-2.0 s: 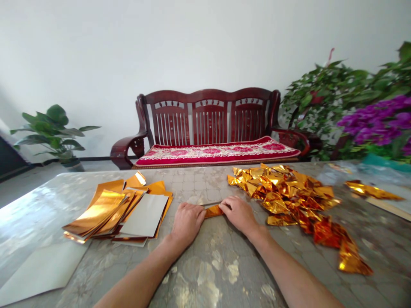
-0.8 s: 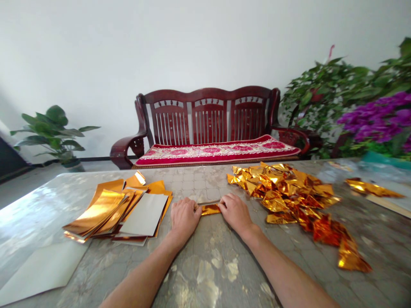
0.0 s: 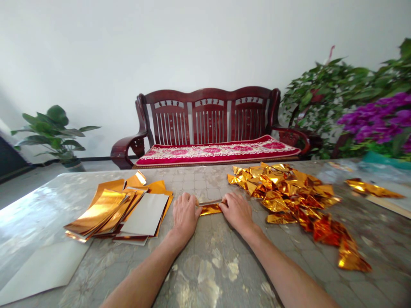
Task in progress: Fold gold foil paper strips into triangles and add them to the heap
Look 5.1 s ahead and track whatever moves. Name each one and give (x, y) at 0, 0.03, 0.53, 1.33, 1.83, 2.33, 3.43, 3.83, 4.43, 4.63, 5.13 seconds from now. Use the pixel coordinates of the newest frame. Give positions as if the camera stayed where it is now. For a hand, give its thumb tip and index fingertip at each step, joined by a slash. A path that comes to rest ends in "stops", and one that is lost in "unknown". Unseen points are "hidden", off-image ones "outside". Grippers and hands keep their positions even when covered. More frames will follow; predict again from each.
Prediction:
left hand: (200, 206)/(196, 205) (200, 206)/(198, 204) (210, 221)/(220, 219) (218, 237)/(218, 215) (210, 223)/(217, 214) unknown
right hand: (221, 203)/(225, 205) (221, 203)/(225, 204) (222, 203)/(227, 199) (222, 201)/(228, 195) (219, 210)/(219, 214) (219, 210)/(219, 212) (218, 212)/(219, 214) (219, 210)/(218, 212) (214, 211)/(216, 215) stops

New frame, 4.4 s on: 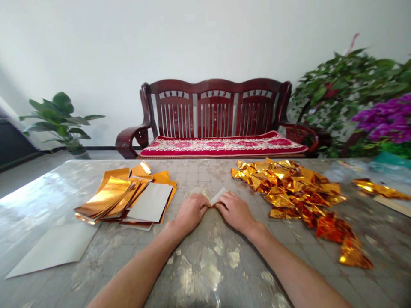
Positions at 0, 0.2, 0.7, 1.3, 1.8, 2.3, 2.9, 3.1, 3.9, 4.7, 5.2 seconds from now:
gold foil paper piece: (213, 202) (213, 202) (213, 202) (214, 203) (214, 203) (214, 203) (215, 203) (215, 203) (218, 201) (224, 211) (225, 212)
left hand: (206, 206)/(211, 209) (204, 206)/(211, 209) (206, 207)/(210, 210) (209, 205)/(209, 210) (209, 205)/(208, 207) (209, 204)/(207, 207) (209, 204)/(208, 206) (209, 205)/(207, 207) (213, 214)/(216, 216) (224, 220)/(225, 221) (221, 219)/(225, 213)
right hand: (217, 203)/(219, 207) (218, 202)/(218, 206) (218, 203)/(218, 206) (218, 204)/(219, 206) (220, 201)/(220, 204) (221, 200)/(222, 204) (222, 201)/(221, 200) (222, 201)/(222, 199) (222, 199)/(223, 201) (229, 199)/(230, 199) (227, 200)/(228, 196)

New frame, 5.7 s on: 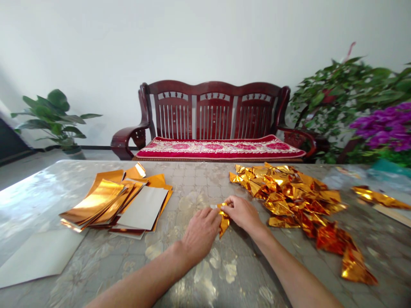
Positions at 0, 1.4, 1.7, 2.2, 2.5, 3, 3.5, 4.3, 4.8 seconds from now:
gold foil paper piece: (223, 220) (221, 223) (221, 222) (221, 222) (218, 215) (213, 213) (212, 208) (208, 208) (208, 208)
left hand: (219, 227)/(222, 221) (217, 225)/(220, 219) (216, 225)/(219, 220) (215, 224)/(219, 220) (224, 233)/(221, 234) (205, 219)/(207, 222) (214, 221)/(215, 219) (204, 213)/(205, 207) (203, 209)/(204, 212)
right hand: (223, 207)/(225, 206) (222, 212)/(220, 215) (224, 213)/(222, 218) (225, 213)/(221, 219) (223, 215)/(221, 220) (222, 218)/(211, 220) (225, 216)/(214, 221) (218, 208)/(216, 210) (219, 207)/(217, 210)

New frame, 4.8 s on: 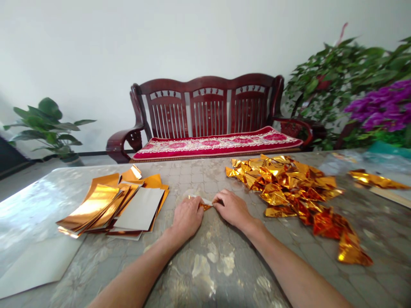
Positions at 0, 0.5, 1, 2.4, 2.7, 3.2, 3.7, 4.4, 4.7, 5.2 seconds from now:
gold foil paper piece: (205, 204) (206, 205) (206, 204) (197, 205) stops
left hand: (200, 205)/(201, 209) (201, 205)/(202, 208) (203, 206)/(202, 208) (192, 207)/(197, 210) (194, 209)/(197, 208) (194, 210)/(195, 209) (192, 211)/(194, 213) (192, 213)/(195, 215) (194, 211)/(194, 215) (195, 208)/(194, 215)
right hand: (216, 202)/(215, 205) (215, 202)/(215, 203) (215, 202)/(215, 203) (204, 209)/(203, 211) (203, 208)/(204, 210) (199, 210)/(205, 208) (201, 207)/(204, 206) (204, 205)/(203, 204) stops

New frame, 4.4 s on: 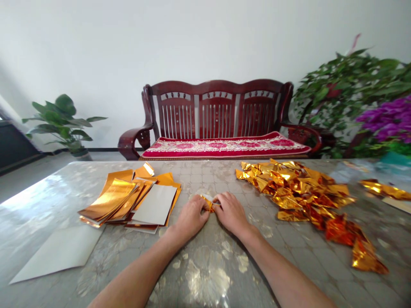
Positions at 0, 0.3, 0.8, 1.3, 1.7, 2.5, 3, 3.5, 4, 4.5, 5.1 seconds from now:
gold foil paper piece: (209, 204) (209, 203) (209, 203) (210, 204) (208, 203) (212, 206) (212, 208) (213, 211) stops
left hand: (205, 211)/(207, 213) (206, 209)/(207, 214) (208, 207)/(206, 214) (206, 209)/(208, 210) (208, 215)/(212, 216) (210, 216)/(216, 218) (207, 208)/(206, 194) (208, 210)/(203, 201) (205, 206)/(205, 206) stops

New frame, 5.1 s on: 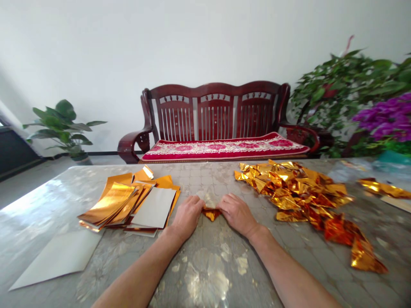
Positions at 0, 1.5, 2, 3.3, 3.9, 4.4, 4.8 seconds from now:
gold foil paper piece: (211, 213) (212, 213) (212, 213) (215, 220) (214, 206) stops
left hand: (202, 206)/(203, 211) (206, 214)/(204, 212) (206, 214)/(204, 211) (206, 215)/(204, 215) (208, 206)/(209, 204) (211, 205)/(215, 208) (211, 207)/(214, 209)
right hand: (219, 207)/(217, 210) (216, 212)/(219, 212) (212, 217)/(219, 212) (221, 214)/(223, 213) (221, 204)/(220, 207) stops

